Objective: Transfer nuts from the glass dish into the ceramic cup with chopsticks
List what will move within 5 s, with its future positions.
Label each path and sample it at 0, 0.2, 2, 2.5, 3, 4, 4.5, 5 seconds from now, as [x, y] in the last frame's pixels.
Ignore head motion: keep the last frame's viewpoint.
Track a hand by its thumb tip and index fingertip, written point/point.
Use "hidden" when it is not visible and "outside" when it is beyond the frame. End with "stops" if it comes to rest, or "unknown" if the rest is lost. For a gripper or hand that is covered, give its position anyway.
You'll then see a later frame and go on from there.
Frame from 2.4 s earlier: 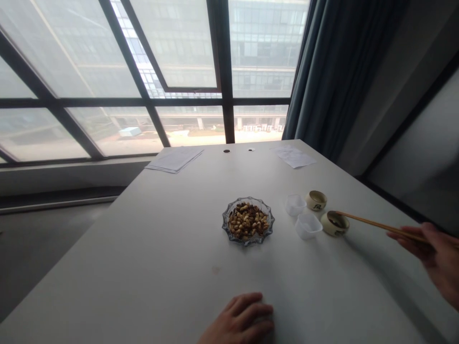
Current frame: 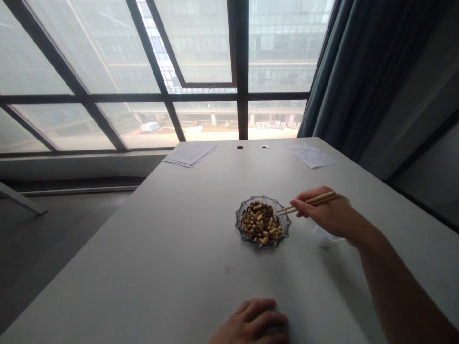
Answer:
pair of wooden chopsticks: [307, 204] [304, 203] [290, 206] [292, 208] [291, 207] [327, 199] outside outside
small dark nut: hidden hidden hidden hidden hidden [277, 209] [369, 220] hidden
right hand: [290, 202]/[294, 213] [288, 199]/[290, 211] [276, 202]/[279, 215] [276, 202]/[282, 218] [276, 204]/[281, 218] [305, 189]/[304, 198] outside outside

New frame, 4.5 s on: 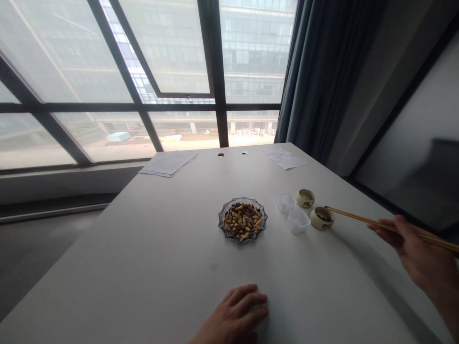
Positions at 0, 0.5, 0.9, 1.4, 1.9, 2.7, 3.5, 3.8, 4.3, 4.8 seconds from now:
pair of wooden chopsticks: [391, 229] [401, 244] [390, 235] [276, 217] [269, 222] [271, 222] [383, 230] [387, 242] [389, 243] [392, 238]
small dark nut: hidden hidden hidden hidden hidden hidden [328, 202] [326, 215] hidden hidden
left hand: [257, 331]/[268, 316] [247, 334]/[270, 317] [256, 334]/[270, 317] [262, 330]/[267, 316] [262, 334]/[267, 317] [262, 333]/[268, 317] [260, 329]/[266, 315] [260, 330]/[266, 313] [259, 332]/[267, 316] [256, 325]/[267, 315]
right hand: [392, 215]/[385, 222] [395, 232]/[389, 236] [385, 221]/[376, 225] [267, 213]/[265, 221] [259, 223]/[256, 227] [264, 220]/[259, 224] [390, 222]/[381, 224] [381, 228]/[375, 232] [383, 229]/[376, 234] [400, 226]/[388, 233]

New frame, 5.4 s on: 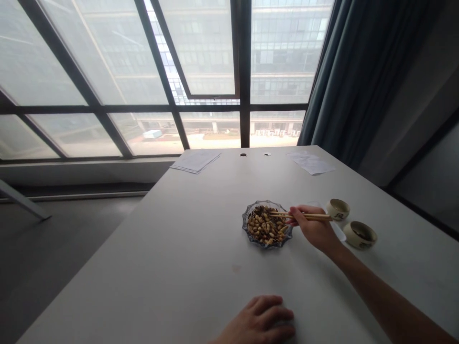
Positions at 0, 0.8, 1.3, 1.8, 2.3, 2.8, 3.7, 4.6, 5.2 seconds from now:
pair of wooden chopsticks: [301, 216] [302, 205] [310, 215] [305, 210] [303, 210] [299, 211] [294, 214] [291, 215] [407, 225]
right hand: [289, 208]/[288, 216] [286, 202]/[287, 211] [293, 209]/[296, 222] [289, 207]/[290, 218] [287, 206]/[288, 217] [284, 207]/[285, 219] [282, 207]/[285, 223] [280, 207]/[281, 222] [380, 206]/[372, 213]

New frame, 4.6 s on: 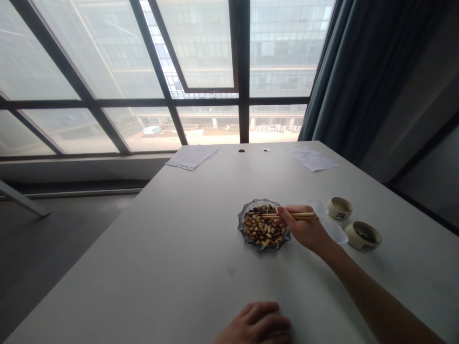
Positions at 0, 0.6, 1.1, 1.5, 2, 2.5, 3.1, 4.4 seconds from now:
pair of wooden chopsticks: [290, 216] [420, 231] outside [379, 257] [294, 228] [295, 227] [445, 251] [319, 230]
right hand: [278, 208]/[278, 223] [389, 209]/[379, 216] [436, 254]/[430, 257] [357, 238]/[345, 240] [283, 222]/[282, 233] [284, 221]/[282, 229] [454, 236]/[427, 240] [305, 223]/[298, 227]

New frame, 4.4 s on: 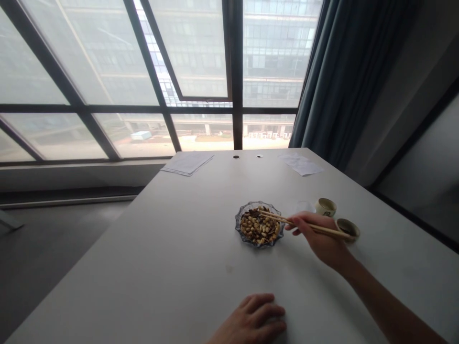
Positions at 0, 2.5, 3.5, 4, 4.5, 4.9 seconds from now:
pair of wooden chopsticks: [306, 225] [279, 213] [365, 215] [431, 271] [351, 237] [285, 228]
right hand: [294, 218]/[289, 223] [266, 210]/[268, 221] [361, 202]/[350, 207] [425, 254]/[410, 257] [341, 226]/[331, 226] [274, 222]/[272, 231]

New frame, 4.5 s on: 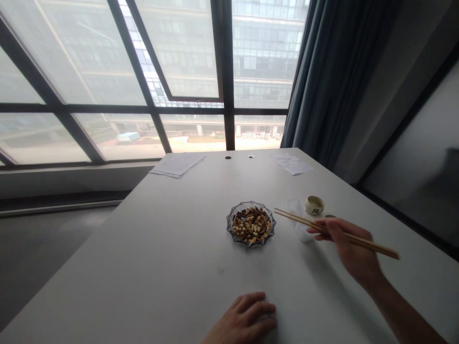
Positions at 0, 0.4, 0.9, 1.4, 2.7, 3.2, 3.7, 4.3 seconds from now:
pair of wooden chopsticks: [336, 233] [276, 227] [275, 228] [311, 221] [281, 227] [267, 223] [271, 226] [271, 224]
right hand: [327, 222]/[318, 223] [265, 222]/[264, 231] [264, 221]/[261, 229] [299, 210]/[294, 213] [272, 220]/[269, 230] [258, 218]/[257, 231] [261, 219]/[260, 229] [261, 216]/[259, 223]

